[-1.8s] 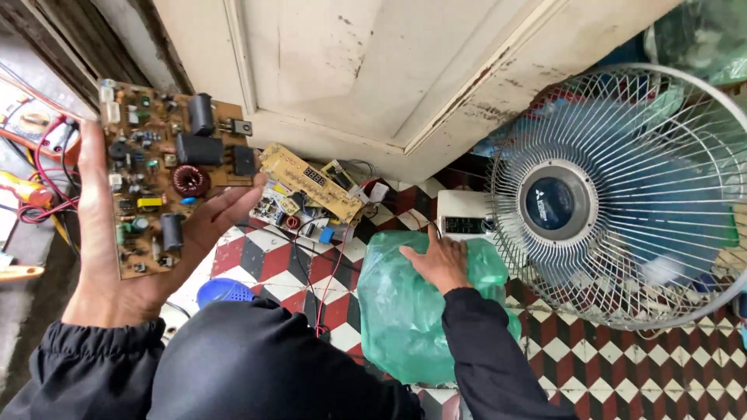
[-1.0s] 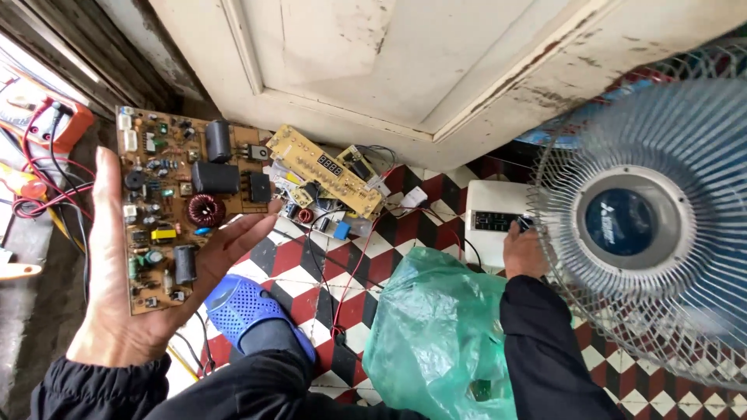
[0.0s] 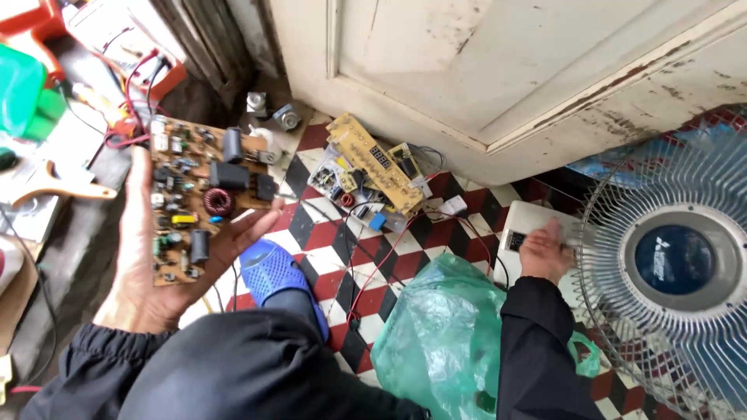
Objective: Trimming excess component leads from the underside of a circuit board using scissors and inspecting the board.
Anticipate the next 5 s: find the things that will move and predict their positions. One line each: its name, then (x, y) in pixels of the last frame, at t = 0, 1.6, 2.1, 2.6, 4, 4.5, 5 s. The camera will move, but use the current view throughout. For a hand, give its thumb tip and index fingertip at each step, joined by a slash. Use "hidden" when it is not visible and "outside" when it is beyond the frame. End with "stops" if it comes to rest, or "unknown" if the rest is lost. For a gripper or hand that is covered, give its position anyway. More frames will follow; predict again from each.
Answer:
brown circuit board with red coil: (208, 196) outside outside outside outside outside outside
left hand: (141, 146)/(236, 144) outside outside outside outside outside outside

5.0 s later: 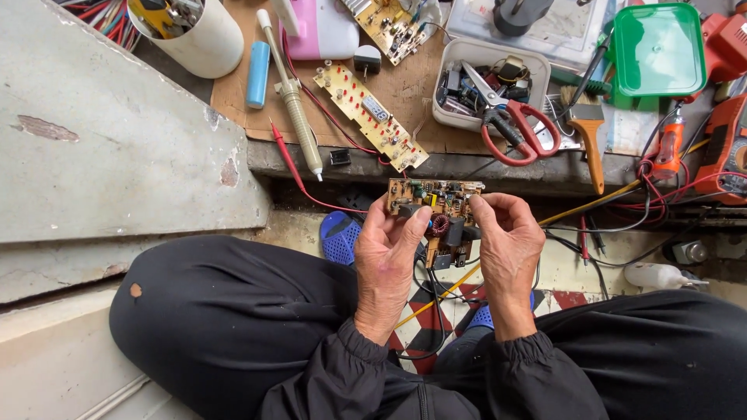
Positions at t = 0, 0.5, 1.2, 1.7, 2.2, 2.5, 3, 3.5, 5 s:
brown circuit board with red coil: (437, 217) (437, 217) (428, 207) (420, 206) (420, 207) (421, 206) (421, 206) (422, 207) (436, 184)
left hand: (428, 214)/(410, 189) (428, 213)/(410, 189) (391, 200)/(384, 185) (379, 202)/(379, 191) (380, 204)/(384, 197) (381, 204)/(384, 195) (383, 203)/(386, 193) (386, 204)/(388, 195) (395, 180)/(402, 167)
right hand: (471, 200)/(479, 202) (476, 202)/(478, 203) (501, 213)/(488, 211) (483, 219)/(477, 212) stops

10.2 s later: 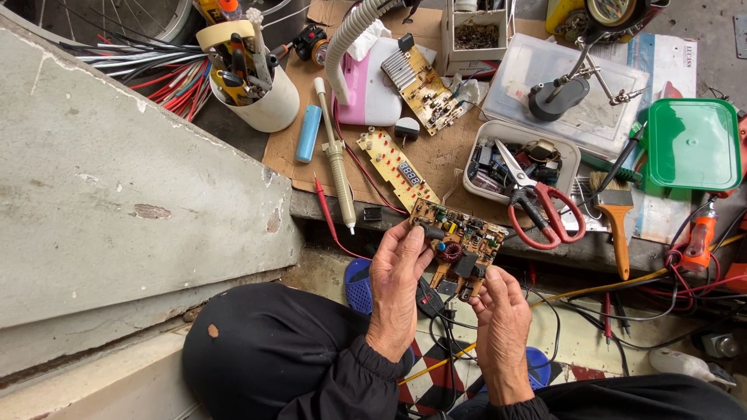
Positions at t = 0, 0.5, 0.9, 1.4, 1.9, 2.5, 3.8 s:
brown circuit board with red coil: (456, 243) (453, 247) (447, 252) (443, 253) (443, 254) (461, 249) (448, 267)
left hand: (416, 237)/(422, 225) (405, 233)/(417, 227) (399, 231)/(406, 231) (400, 231)/(403, 237) (400, 231)/(403, 235) (448, 254)/(448, 230) (442, 270)/(421, 236)
right hand: (495, 274)/(489, 268) (497, 277)/(495, 270) (491, 277)/(490, 271) (488, 276)/(487, 271) (488, 276)/(486, 271) (505, 280)/(500, 272) (505, 283)/(511, 259)

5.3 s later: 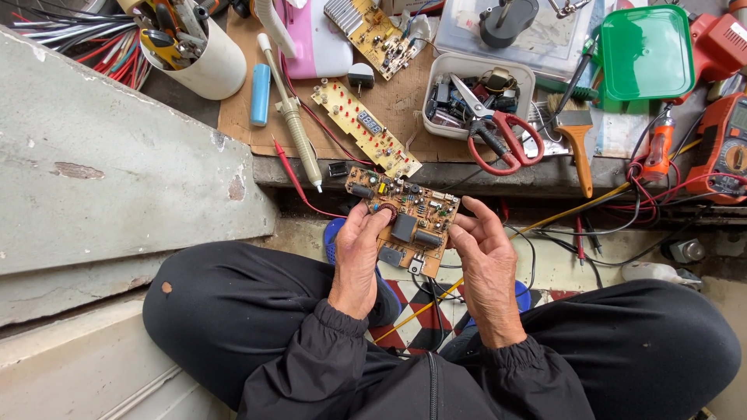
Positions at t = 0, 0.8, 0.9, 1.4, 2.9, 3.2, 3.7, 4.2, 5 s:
right hand: (451, 228)/(466, 195) (444, 227)/(458, 200) (444, 227)/(457, 200) (445, 230)/(451, 213) (457, 224)/(461, 223) stops

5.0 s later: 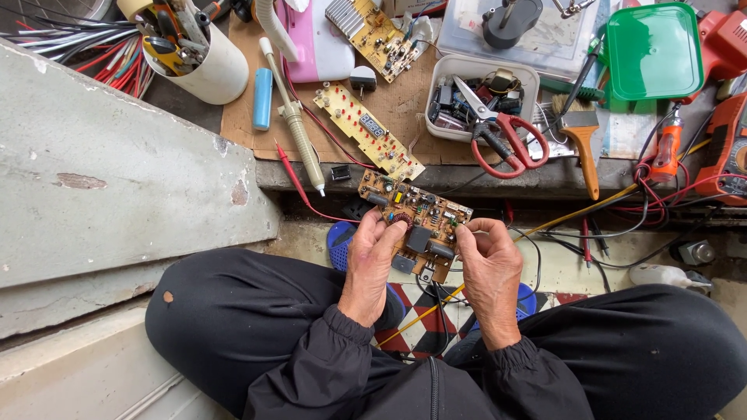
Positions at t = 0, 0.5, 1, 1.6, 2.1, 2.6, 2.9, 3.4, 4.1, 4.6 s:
brown circuit board with red coil: (413, 222) (413, 222) (410, 217) (401, 211) (402, 214) (390, 208) (392, 207) (432, 217) (429, 208) (404, 205)
left hand: (405, 227)/(394, 203) (403, 226)/(397, 205) (398, 226)/(392, 204) (392, 229)/(383, 196) (389, 228)/(378, 196) (372, 222)/(380, 203) (375, 193)/(388, 186) (453, 214)/(434, 185) (367, 196)/(352, 189) (374, 221)/(382, 212)
right hand: (460, 229)/(464, 228) (459, 228)/(467, 225) (463, 226)/(472, 216) (459, 228)/(463, 215) (459, 226)/(455, 217) (437, 238)/(439, 222) (414, 255)/(417, 235) (438, 236)/(434, 219) (437, 227)/(440, 213) (425, 223)/(417, 211)

